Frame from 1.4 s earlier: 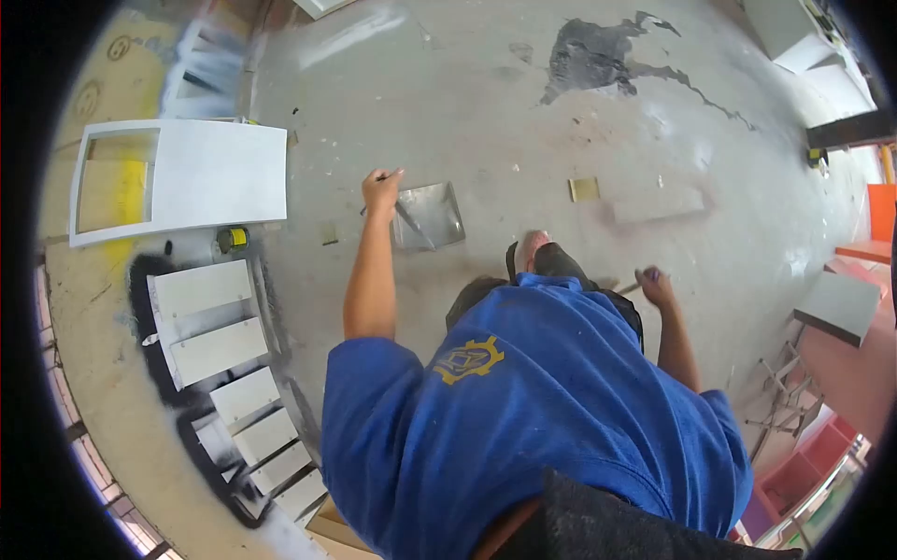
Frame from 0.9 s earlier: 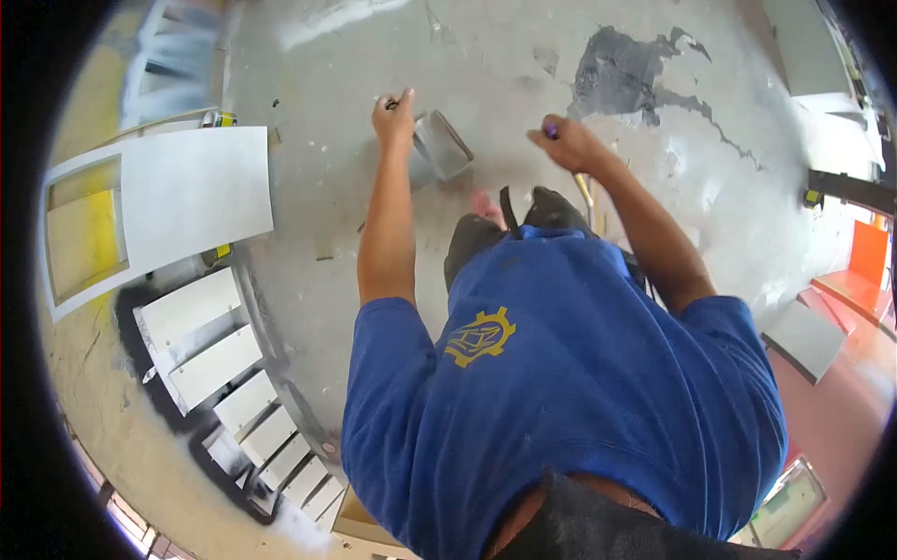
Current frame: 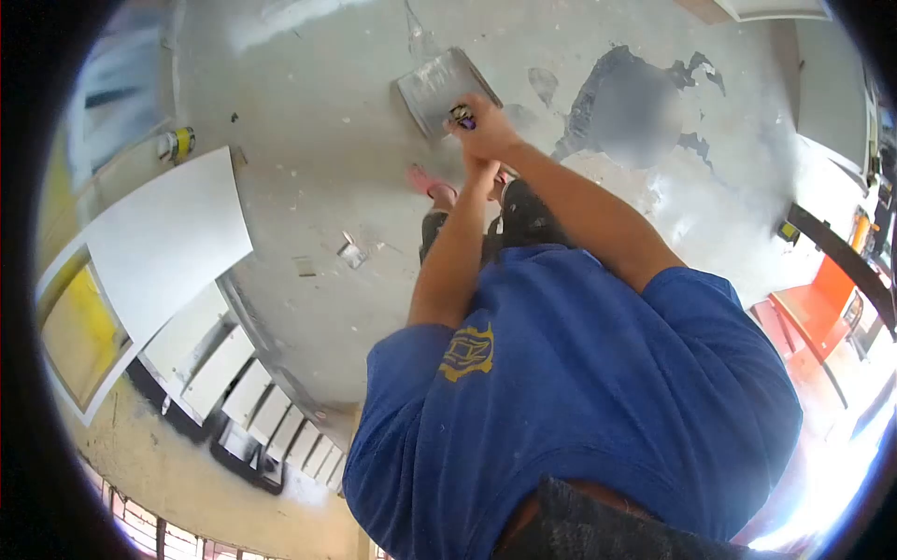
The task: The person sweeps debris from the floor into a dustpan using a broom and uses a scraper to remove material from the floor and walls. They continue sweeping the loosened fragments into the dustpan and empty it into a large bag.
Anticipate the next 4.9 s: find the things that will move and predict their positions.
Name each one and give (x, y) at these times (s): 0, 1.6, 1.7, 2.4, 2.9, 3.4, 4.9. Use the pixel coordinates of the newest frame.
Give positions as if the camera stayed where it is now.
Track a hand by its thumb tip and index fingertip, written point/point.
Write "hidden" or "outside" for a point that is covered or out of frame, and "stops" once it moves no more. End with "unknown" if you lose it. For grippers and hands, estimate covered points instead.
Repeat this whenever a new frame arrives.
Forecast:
long-handled metal dustpan: (440, 90) hidden (334, 23) (508, 3) outside outside outside
yellow broom with purple handle tip: (467, 122) hidden (318, 299) (371, 163) (351, 121) (372, 121) (526, 118)

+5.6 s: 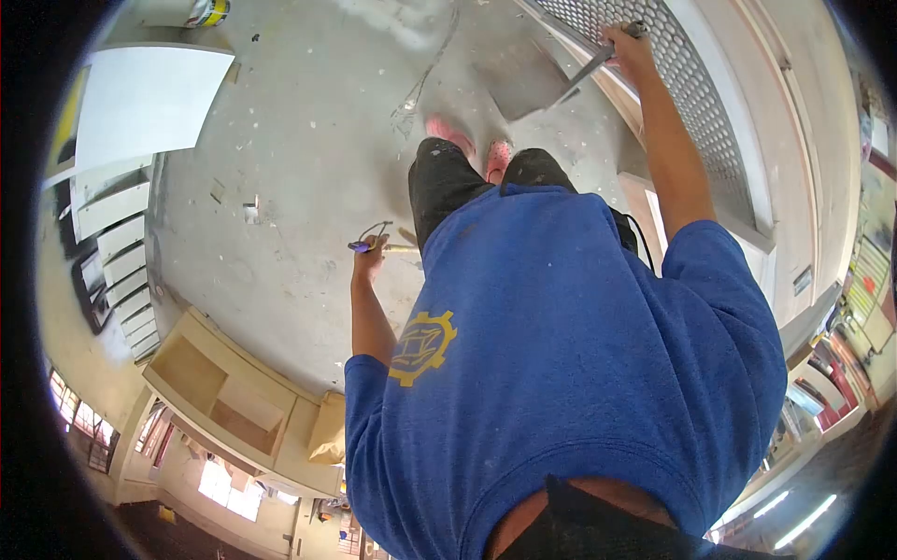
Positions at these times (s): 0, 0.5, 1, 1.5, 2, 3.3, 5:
long-handled metal dustpan: (530, 84) (502, 36) outside outside outside outside hidden
yellow broom with purple handle tip: (398, 248) (362, 162) (354, 161) (365, 187) (376, 160) (306, 126) (210, 54)
left hand: (385, 235)/(385, 244) (343, 155)/(346, 160) (335, 166)/(340, 171) (355, 191)/(358, 196) (371, 153)/(372, 163) (290, 137)/(299, 141) (200, 59)/(206, 64)
right hand: (604, 28)/(608, 34) outside outside outside outside outside unknown

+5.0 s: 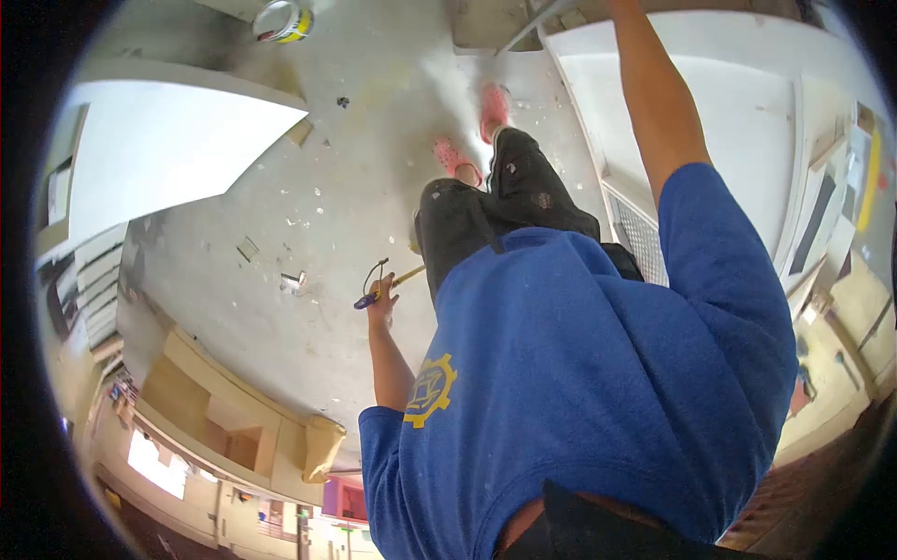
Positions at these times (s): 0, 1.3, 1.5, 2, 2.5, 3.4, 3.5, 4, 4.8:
long-handled metal dustpan: (498, 25) (401, 39) outside outside outside outside (305, 41) (281, 50) hidden
yellow broom with purple handle tip: (405, 276) (380, 247) (374, 249) (394, 204) (456, 101) (451, 201) (456, 224) (461, 236) hidden
left hand: (390, 277)/(393, 280) (370, 256)/(377, 258) (362, 256)/(370, 258) (381, 204)/(387, 217) (437, 111)/(439, 125) (444, 227)/(450, 227) (455, 249)/(460, 247) (447, 243)/(448, 243) unknown

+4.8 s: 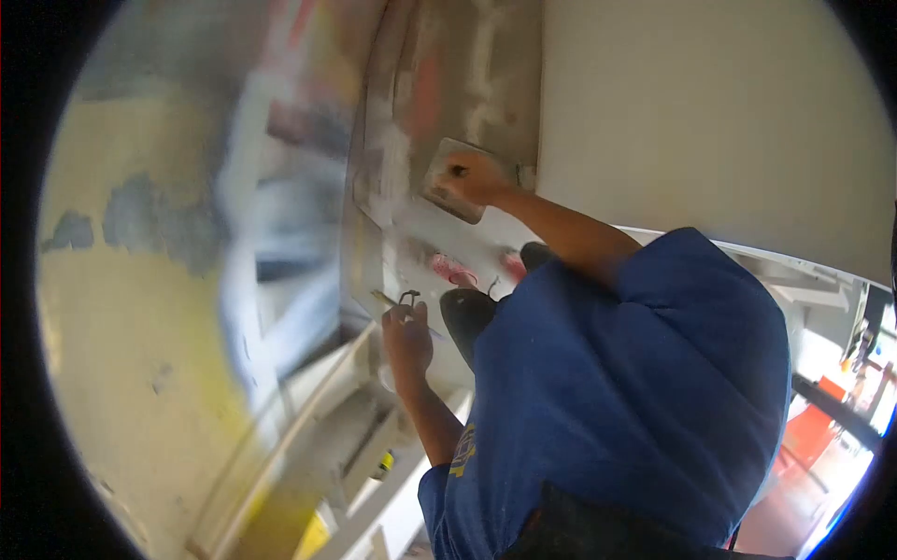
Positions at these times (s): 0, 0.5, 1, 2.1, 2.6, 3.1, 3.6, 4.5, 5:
long-handled metal dustpan: (451, 189) (432, 93) (436, 88) (460, 21) (426, 24) outside outside outside outside
yellow broom with purple handle tip: (391, 302) (319, 120) (335, 80) (320, 84) (330, 76) (335, 64) (345, 40) (367, 10) (357, 13)
left hand: (420, 304)/(410, 312) (317, 135)/(314, 141) (332, 84)/(328, 92) (315, 97)/(308, 103) (330, 86)/(324, 91) (329, 72)/(324, 78) (341, 42)/(334, 52) (367, 7)/(361, 14) (355, 9)/(349, 16)
right hand: (440, 177)/(453, 175) (487, 60)/(489, 72) (498, 59)/(497, 67) outside outside outside outside outside outside

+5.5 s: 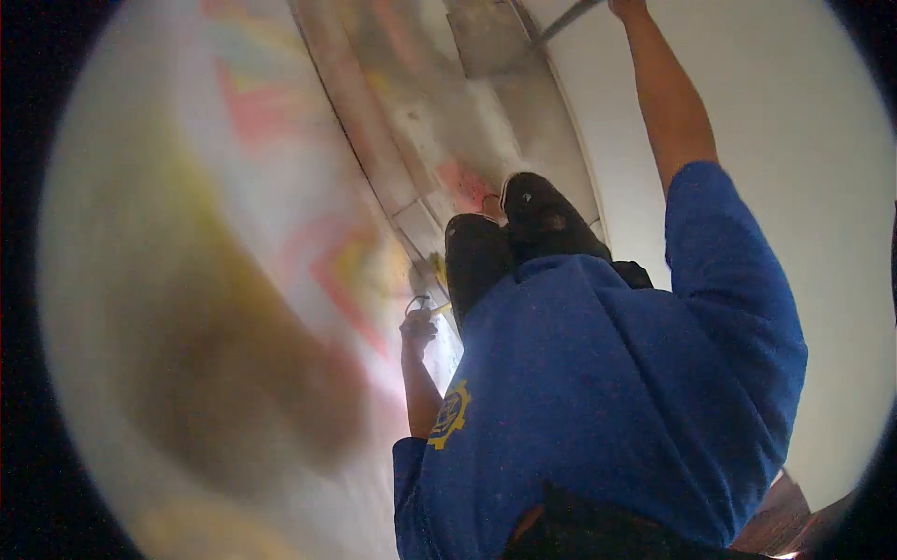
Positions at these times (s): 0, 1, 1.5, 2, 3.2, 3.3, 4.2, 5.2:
long-handled metal dustpan: (509, 130) (421, 157) (392, 127) (353, 88) outside outside outside outside
yellow broom with purple handle tip: (423, 303) (407, 316) (410, 326) (414, 337) (403, 300) (401, 295) (318, 27) (339, 61)

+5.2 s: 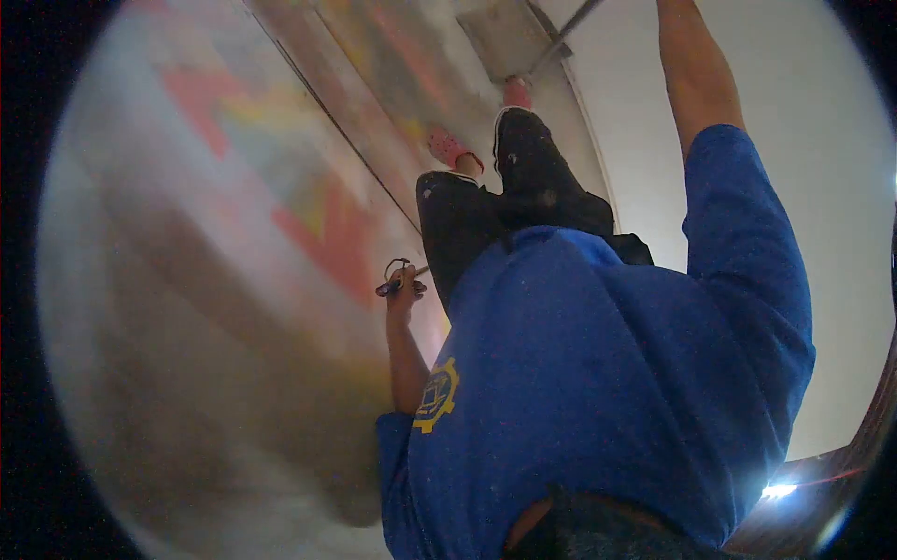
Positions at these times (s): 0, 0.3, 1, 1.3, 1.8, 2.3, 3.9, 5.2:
long-handled metal dustpan: (490, 18) (469, 1) (402, 42) (371, 29) outside outside outside outside
yellow broom with purple handle tip: (422, 273) (424, 269) (391, 254) (378, 239) (384, 248) (390, 257) (335, 161) (405, 134)

